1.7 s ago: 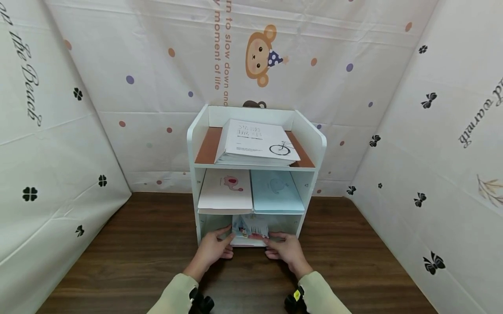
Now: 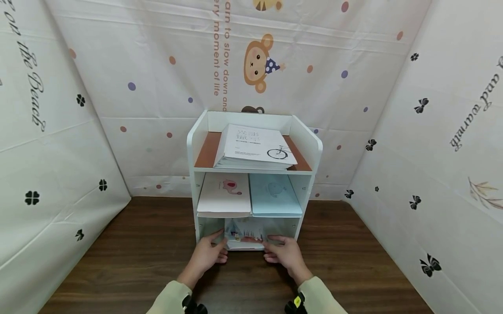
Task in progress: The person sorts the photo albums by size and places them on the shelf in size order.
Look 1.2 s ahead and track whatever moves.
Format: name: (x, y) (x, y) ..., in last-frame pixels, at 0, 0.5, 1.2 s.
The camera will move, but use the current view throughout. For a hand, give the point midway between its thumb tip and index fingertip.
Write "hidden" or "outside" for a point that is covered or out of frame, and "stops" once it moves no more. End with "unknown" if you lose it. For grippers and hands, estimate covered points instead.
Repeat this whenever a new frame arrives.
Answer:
right hand: (267, 243) (268, 242) (279, 240)

